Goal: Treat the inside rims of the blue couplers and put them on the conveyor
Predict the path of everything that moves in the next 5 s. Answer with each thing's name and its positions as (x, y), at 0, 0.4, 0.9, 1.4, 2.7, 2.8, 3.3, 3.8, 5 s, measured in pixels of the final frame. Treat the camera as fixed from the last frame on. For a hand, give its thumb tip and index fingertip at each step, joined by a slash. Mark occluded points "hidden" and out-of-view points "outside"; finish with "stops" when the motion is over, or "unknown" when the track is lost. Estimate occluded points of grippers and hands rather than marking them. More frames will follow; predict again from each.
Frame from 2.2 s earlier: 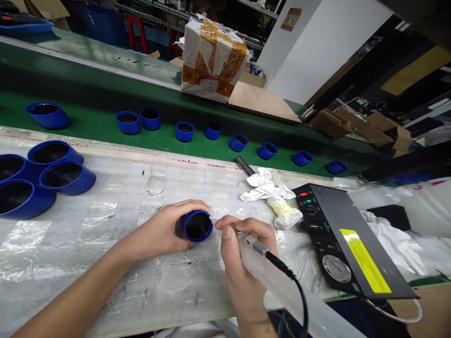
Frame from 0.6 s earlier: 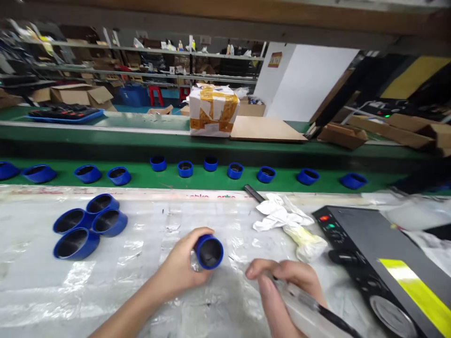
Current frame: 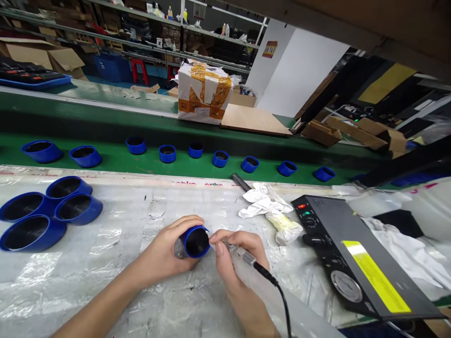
blue coupler: (195, 242) (195, 241) (196, 241) (196, 241) (195, 241) (195, 241) (193, 242) (191, 243) (118, 172)
glue dispenser syringe with cable: (259, 280) (260, 284) (263, 290) (262, 304) (238, 310) (237, 309) (237, 296) (243, 284) hidden
left hand: (198, 254)/(205, 226) (198, 253)/(205, 226) (197, 253)/(205, 225) (199, 253)/(204, 225) (198, 259)/(205, 228) (199, 260)/(205, 228) (198, 258)/(205, 228) (199, 257)/(206, 230) (130, 179)/(116, 161)
right hand: (220, 241)/(229, 246) (223, 242)/(231, 247) (226, 248)/(233, 252) (223, 258)/(230, 265) (199, 265)/(204, 271) (198, 264)/(203, 269) (197, 253)/(204, 256) (203, 243)/(212, 245) unknown

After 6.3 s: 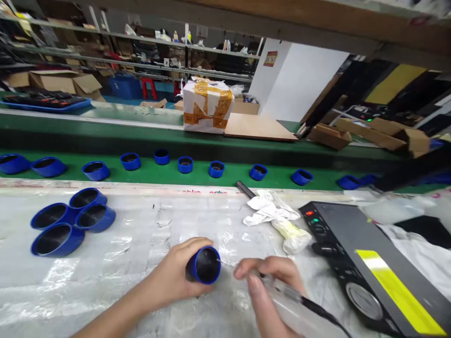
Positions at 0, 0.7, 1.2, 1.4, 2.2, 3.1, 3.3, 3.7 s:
glue dispenser syringe with cable: hidden (276, 312) (284, 328) (285, 334) outside (257, 329) (258, 316) (265, 314)
left hand: (211, 287)/(216, 249) (211, 286)/(219, 255) (211, 284)/(219, 257) (211, 284)/(219, 256) (204, 285)/(219, 260) (209, 290)/(220, 261) (208, 289)/(220, 260) (201, 290)/(220, 260)

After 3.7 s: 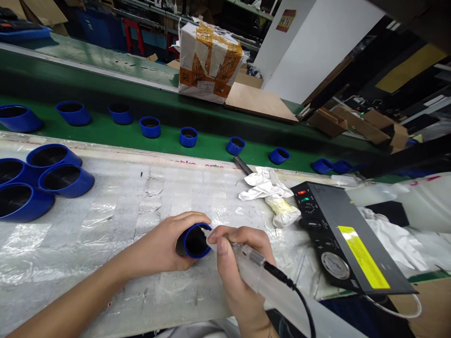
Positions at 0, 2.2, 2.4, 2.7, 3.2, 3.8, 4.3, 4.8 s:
blue coupler: (195, 240) (47, 112) stops
blue coupler: (73, 113) (4, 77) (161, 204) (201, 239) (201, 238) (202, 242) (199, 244) (196, 244)
glue dispenser syringe with cable: (266, 282) hidden hidden (282, 277) (282, 286) (280, 306) (272, 323) (260, 327)
left hand: (192, 256)/(214, 230) (50, 102)/(28, 103) (149, 212)/(161, 181) (193, 251)/(211, 224) (188, 251)/(212, 226) (191, 250)/(211, 227) (191, 251)/(211, 229) (190, 253)/(211, 231)

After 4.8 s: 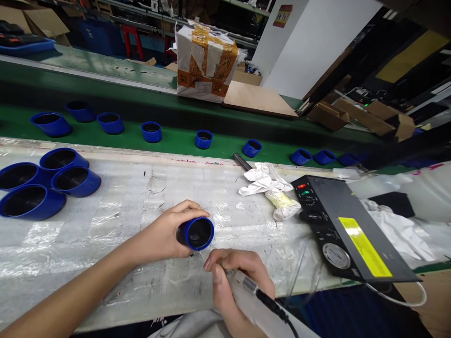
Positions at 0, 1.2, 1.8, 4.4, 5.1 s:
blue coupler: (197, 233) (197, 234) (196, 235) (21, 116) (21, 116)
blue coupler: (110, 123) (110, 123) (110, 123) (197, 218) (198, 217)
glue dispenser syringe with cable: (257, 306) (257, 275) (257, 273) hidden (267, 246)
left hand: (193, 246)/(212, 225) (194, 249)/(212, 225) (196, 248)/(213, 227) (190, 238)/(212, 209) (191, 234)/(210, 210)
right hand: (215, 263)/(222, 271) (209, 240)/(218, 241) (210, 237)/(218, 239) unknown

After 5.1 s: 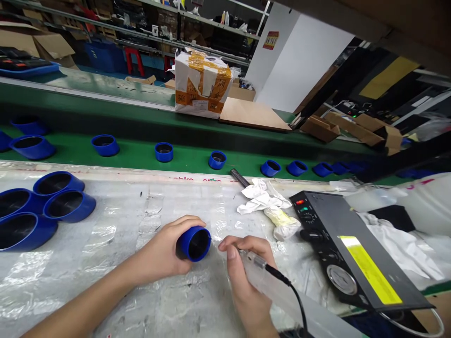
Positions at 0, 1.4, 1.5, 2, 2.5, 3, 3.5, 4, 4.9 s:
glue dispenser syringe with cable: (268, 279) (251, 312) (250, 309) (258, 306) (246, 309) (241, 300) (240, 289) (245, 284) (260, 280)
right hand: (232, 245)/(237, 250) (211, 271)/(217, 277) (211, 270)/(218, 276) (219, 265)/(226, 271) (204, 271)/(212, 276) (196, 265)/(206, 264) (197, 257)/(206, 256) (203, 249)/(213, 250) (223, 239)/(232, 244)

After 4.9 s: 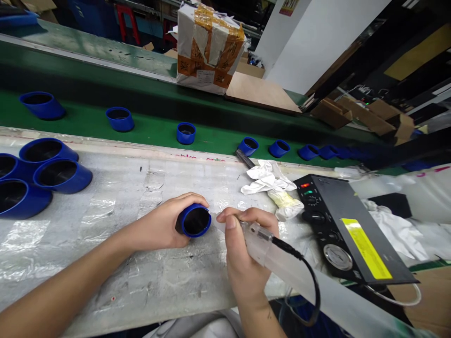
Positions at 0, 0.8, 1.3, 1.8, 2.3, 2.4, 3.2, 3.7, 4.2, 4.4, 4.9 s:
blue coupler: (195, 221) (107, 138) (61, 116) outside stops
blue coupler: (120, 118) (120, 118) (120, 118) (198, 203) (200, 213) stops
glue dispenser syringe with cable: (271, 253) hidden hidden hidden (273, 243) (273, 246) (272, 268) (260, 273) (255, 262) (253, 259) (256, 253)
left hand: (192, 237)/(209, 213) (138, 170)/(132, 134) (104, 118)/(91, 110) (194, 213)/(210, 184) (200, 226)/(216, 204) (201, 227)/(216, 205) (199, 227)/(215, 204) (200, 229)/(215, 206) stops

